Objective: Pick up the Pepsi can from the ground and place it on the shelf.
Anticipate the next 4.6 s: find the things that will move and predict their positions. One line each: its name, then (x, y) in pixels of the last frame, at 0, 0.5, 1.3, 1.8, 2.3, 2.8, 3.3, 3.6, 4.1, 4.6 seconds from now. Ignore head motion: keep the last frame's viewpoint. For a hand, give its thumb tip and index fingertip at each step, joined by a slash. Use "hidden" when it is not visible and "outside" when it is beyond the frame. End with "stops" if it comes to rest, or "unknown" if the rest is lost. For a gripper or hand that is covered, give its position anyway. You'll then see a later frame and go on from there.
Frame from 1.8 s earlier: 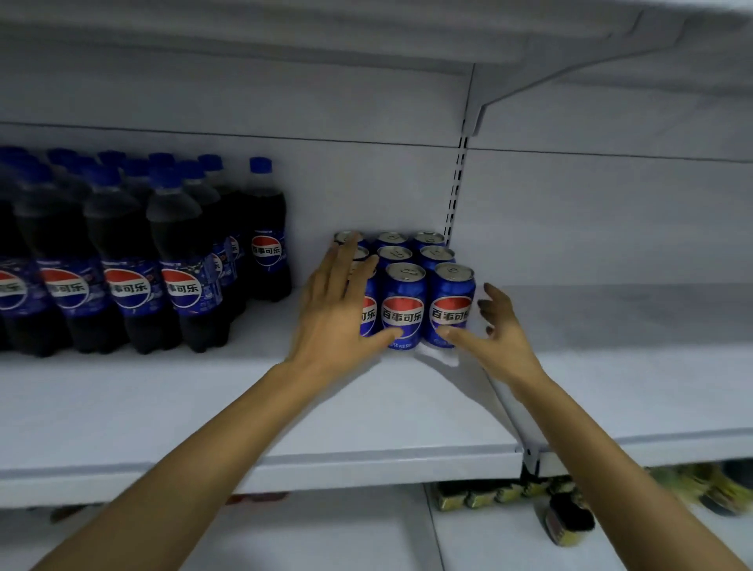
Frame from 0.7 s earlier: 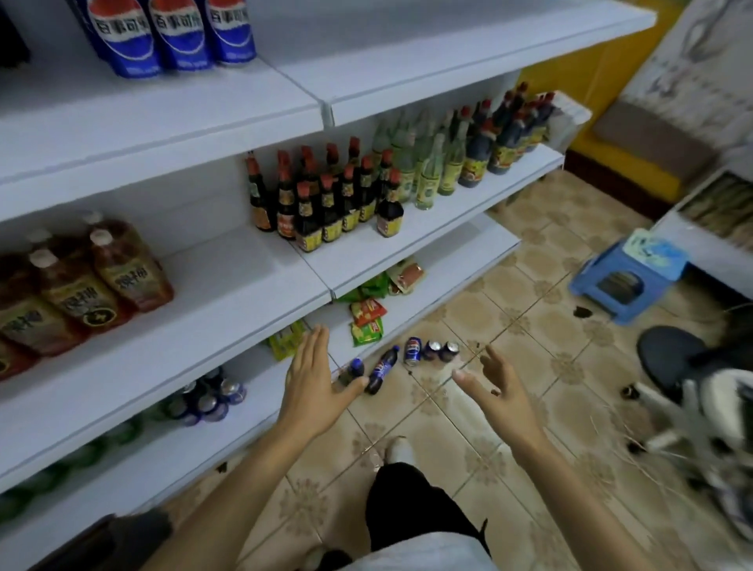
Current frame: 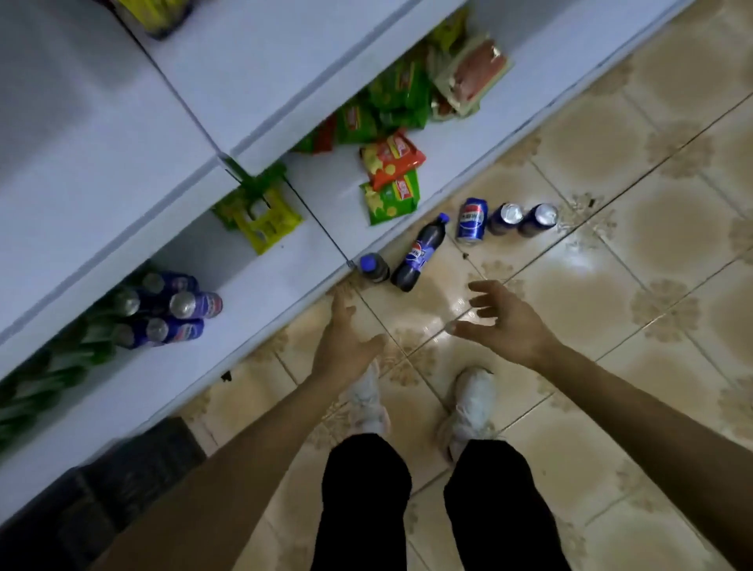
Pepsi bottle with blue cap: (374, 268) (372, 268) (390, 324) hidden hidden hidden hidden hidden hidden hidden
left hand: (385, 336)/(339, 289) (390, 282)/(366, 262) (403, 345)/(387, 308) unknown
right hand: (445, 327)/(465, 286) (388, 303)/(406, 285) (385, 367)/(400, 314) unknown

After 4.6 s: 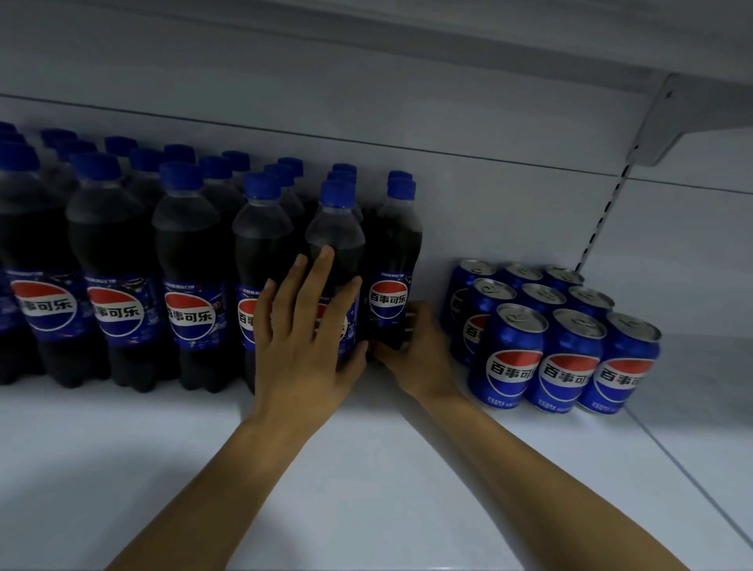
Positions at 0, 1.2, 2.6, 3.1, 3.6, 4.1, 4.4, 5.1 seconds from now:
left hand: (361, 329)/(348, 271) outside outside outside outside unknown

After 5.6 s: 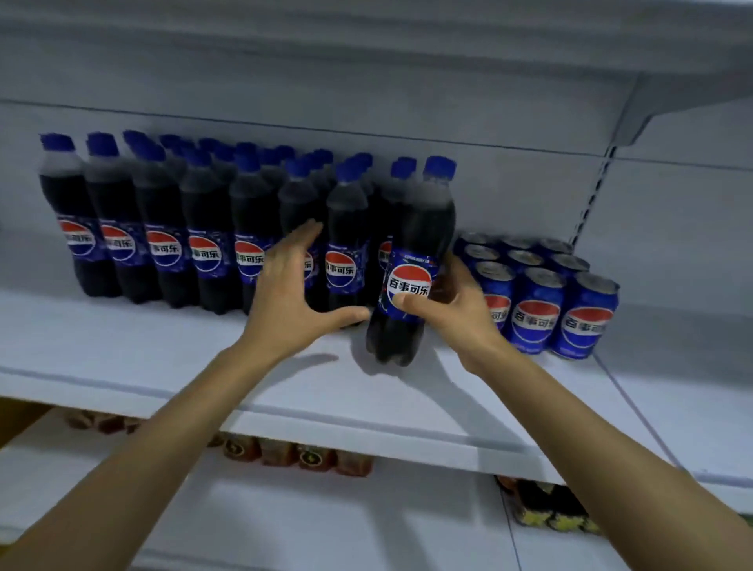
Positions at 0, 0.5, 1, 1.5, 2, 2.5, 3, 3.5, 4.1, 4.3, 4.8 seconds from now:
Pepsi bottle with blue cap: (414, 265) (395, 256) stops
left hand: (372, 309)/(319, 224) (387, 318)/(382, 225) (389, 309)/(385, 227) (387, 310)/(378, 232) outside/(719, 398) outside outside outside outside outside outside
right hand: (396, 298)/(421, 256) (377, 296)/(401, 250) (375, 302)/(398, 252) (378, 300)/(408, 248) outside outside outside outside outside outside outside

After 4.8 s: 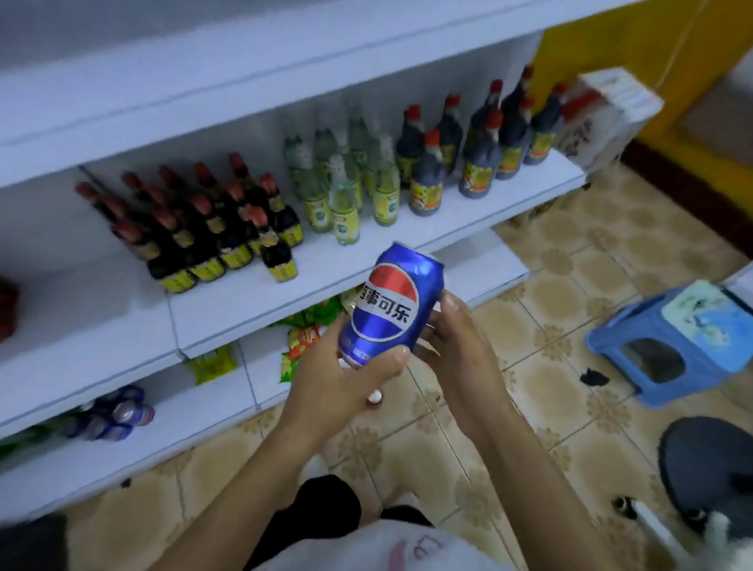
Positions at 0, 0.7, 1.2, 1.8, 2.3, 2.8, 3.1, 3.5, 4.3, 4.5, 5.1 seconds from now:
blue Pepsi can: (392, 308) outside outside outside outside outside outside stops
left hand: (405, 352)/(388, 326) outside outside outside outside outside outside (259, 198)/(272, 174) (357, 422)/(356, 397) (362, 425)/(363, 401) (380, 406)/(381, 390)
right hand: (437, 299)/(413, 294) outside outside outside outside outside outside (323, 179)/(326, 153) (384, 403)/(393, 402) (382, 422)/(393, 418) (388, 421)/(400, 413)

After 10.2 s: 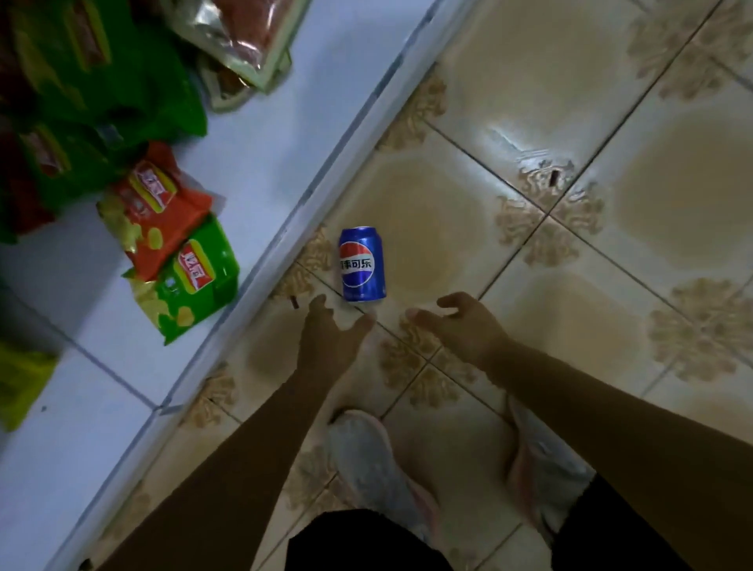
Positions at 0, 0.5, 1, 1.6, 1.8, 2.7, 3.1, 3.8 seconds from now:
blue Pepsi can: (361, 264) (378, 295) hidden hidden hidden hidden hidden hidden
left hand: (375, 316)/(326, 293) (401, 311)/(381, 317) unknown

